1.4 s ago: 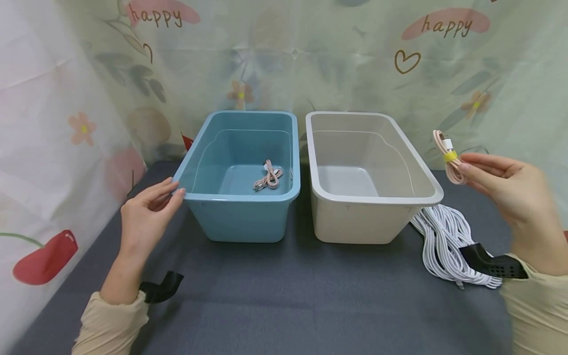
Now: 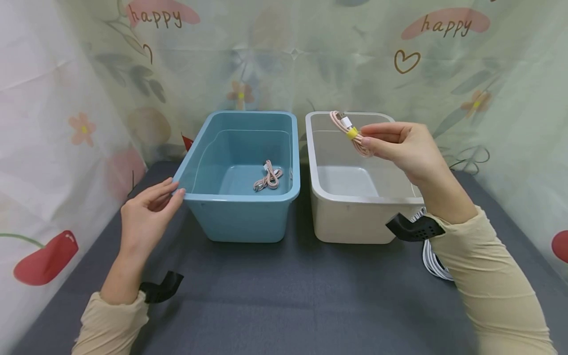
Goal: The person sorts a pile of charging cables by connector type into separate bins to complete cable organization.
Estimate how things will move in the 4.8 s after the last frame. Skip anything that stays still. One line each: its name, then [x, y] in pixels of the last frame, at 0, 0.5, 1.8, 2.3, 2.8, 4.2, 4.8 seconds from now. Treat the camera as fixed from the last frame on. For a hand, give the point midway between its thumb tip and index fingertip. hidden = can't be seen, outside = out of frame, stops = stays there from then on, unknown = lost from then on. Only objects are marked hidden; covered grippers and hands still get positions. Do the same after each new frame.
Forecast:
pink coiled cable with yellow tie: [351, 133] [324, 126] [273, 120] [263, 116] [255, 113] [256, 121] [261, 174]
right hand: [357, 139] [330, 132] [279, 123] [269, 119] [261, 117] [261, 123] [256, 115]

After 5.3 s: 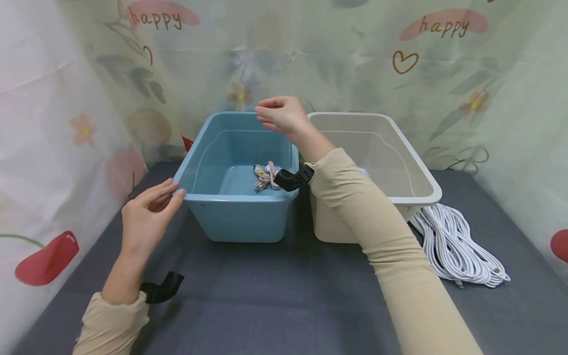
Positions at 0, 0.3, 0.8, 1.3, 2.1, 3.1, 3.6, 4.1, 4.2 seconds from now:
left hand: [185, 187] [185, 187] [186, 187] [190, 185] [312, 184] [333, 190] stops
right hand: [258, 111] [263, 112] [301, 128] [348, 150] [434, 175] [447, 214] [449, 229] [446, 239] [447, 239]

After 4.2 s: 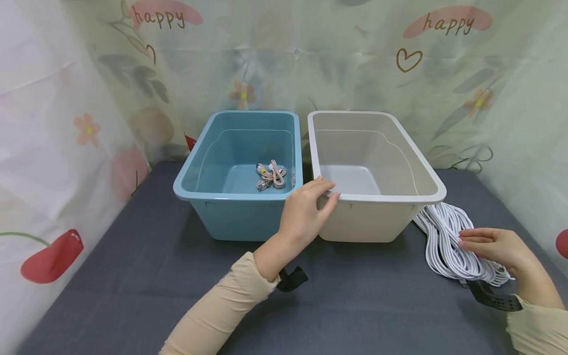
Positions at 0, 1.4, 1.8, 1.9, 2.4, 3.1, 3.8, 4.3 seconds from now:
white coiled cable: [460, 239] hidden [464, 203] [466, 199] [476, 176] [471, 146] [459, 129] hidden

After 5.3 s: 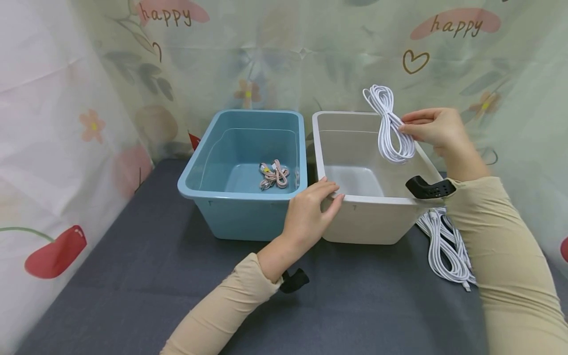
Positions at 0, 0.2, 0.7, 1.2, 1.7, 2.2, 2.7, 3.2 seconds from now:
white coiled cable: [390, 121] [386, 126] [386, 132] [386, 137] [386, 144] [372, 186] stops
right hand: [393, 126] [390, 129] [390, 133] [388, 137] [388, 143] [394, 139] [402, 134] [425, 140]

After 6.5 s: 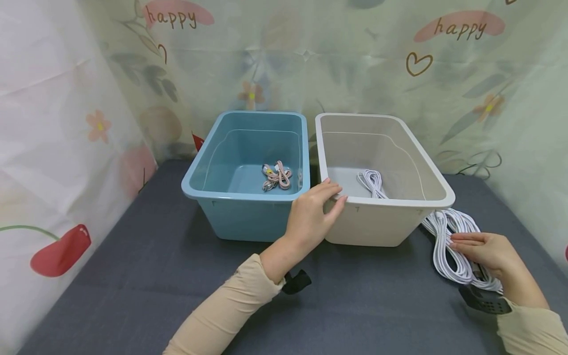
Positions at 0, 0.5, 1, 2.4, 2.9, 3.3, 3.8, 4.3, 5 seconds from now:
white coiled cable: [445, 244] [452, 233] [457, 226] [486, 187] [481, 166] [471, 155] [458, 141] [433, 128] [400, 122]

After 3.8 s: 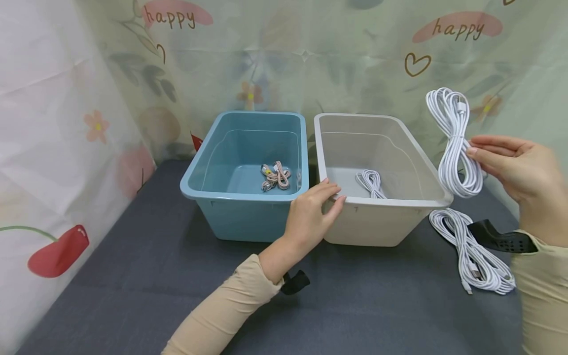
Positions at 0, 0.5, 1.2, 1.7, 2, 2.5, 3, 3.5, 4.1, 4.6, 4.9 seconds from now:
white coiled cable: [456, 141] [431, 128] [398, 122] [387, 127] [380, 130] [377, 134] [375, 138] [371, 150] [356, 185] stops
right hand: [463, 147] [435, 133] [401, 126] [389, 128] [383, 130] [379, 134] [377, 137] [377, 141] [384, 135] [401, 144] [409, 157]

